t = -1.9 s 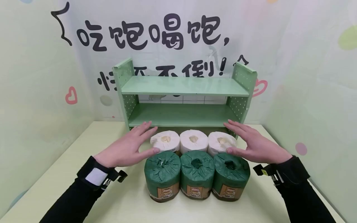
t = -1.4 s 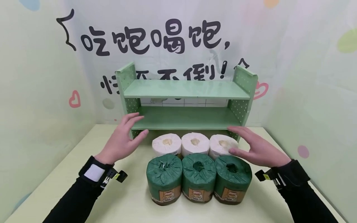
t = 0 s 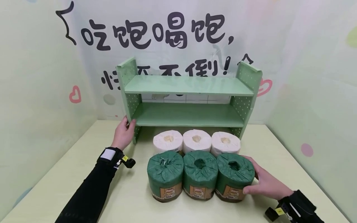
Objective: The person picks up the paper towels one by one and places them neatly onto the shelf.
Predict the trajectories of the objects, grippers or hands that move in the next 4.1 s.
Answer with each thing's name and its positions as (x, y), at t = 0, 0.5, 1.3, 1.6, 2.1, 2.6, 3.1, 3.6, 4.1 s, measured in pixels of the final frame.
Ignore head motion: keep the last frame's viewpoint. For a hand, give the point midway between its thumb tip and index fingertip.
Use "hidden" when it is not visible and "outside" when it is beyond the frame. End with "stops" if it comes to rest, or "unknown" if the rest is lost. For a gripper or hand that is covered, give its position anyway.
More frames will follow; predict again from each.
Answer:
green-wrapped paper roll: (235, 177) (235, 176) (235, 178) (235, 177) (238, 177) (239, 177) (241, 177) (244, 172) (240, 156)
right hand: (232, 170) (231, 174) (231, 172) (232, 172) (235, 171) (237, 170) (238, 170) (242, 163) (237, 148)

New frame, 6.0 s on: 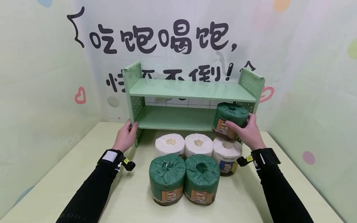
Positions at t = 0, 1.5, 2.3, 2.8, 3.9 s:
green-wrapped paper roll: (230, 121) (227, 115) (225, 113) stops
right hand: (232, 116) (226, 119) (227, 117) (224, 120) (209, 160)

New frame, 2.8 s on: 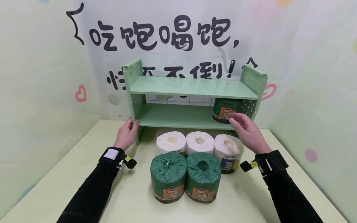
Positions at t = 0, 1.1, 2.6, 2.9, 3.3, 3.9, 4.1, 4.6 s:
right hand: (226, 118) (211, 159) (201, 172) (201, 173) (201, 173) (202, 172) (203, 171) (206, 168)

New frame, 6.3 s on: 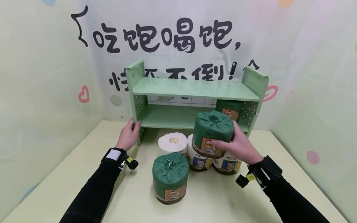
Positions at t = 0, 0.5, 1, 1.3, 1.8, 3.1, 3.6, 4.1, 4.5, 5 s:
green-wrapped paper roll: (213, 134) (210, 124) (206, 119) (203, 116) (201, 114) (199, 111) stops
right hand: (211, 129) (209, 119) (206, 114) (204, 113) (204, 110) (201, 109) (202, 108) (197, 117) (189, 132) (180, 157)

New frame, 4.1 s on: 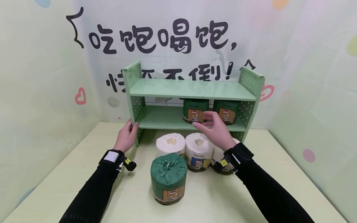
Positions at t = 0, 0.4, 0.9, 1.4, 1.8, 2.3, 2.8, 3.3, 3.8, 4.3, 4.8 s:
right hand: (194, 117) (187, 133) (178, 158) (172, 168) (170, 170) (169, 173) (169, 174) (169, 177) (168, 176) (168, 175) (170, 171)

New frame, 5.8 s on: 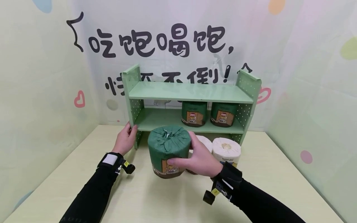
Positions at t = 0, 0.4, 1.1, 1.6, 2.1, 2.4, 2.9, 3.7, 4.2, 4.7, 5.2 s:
green-wrapped paper roll: (169, 152) (169, 138) (172, 127) (170, 124) (166, 121) (166, 118) (163, 116) (160, 113) stops
right hand: (167, 145) (169, 132) (171, 122) (171, 119) (169, 115) (167, 114) (166, 112) (163, 115) (163, 117) (162, 118) (182, 119)

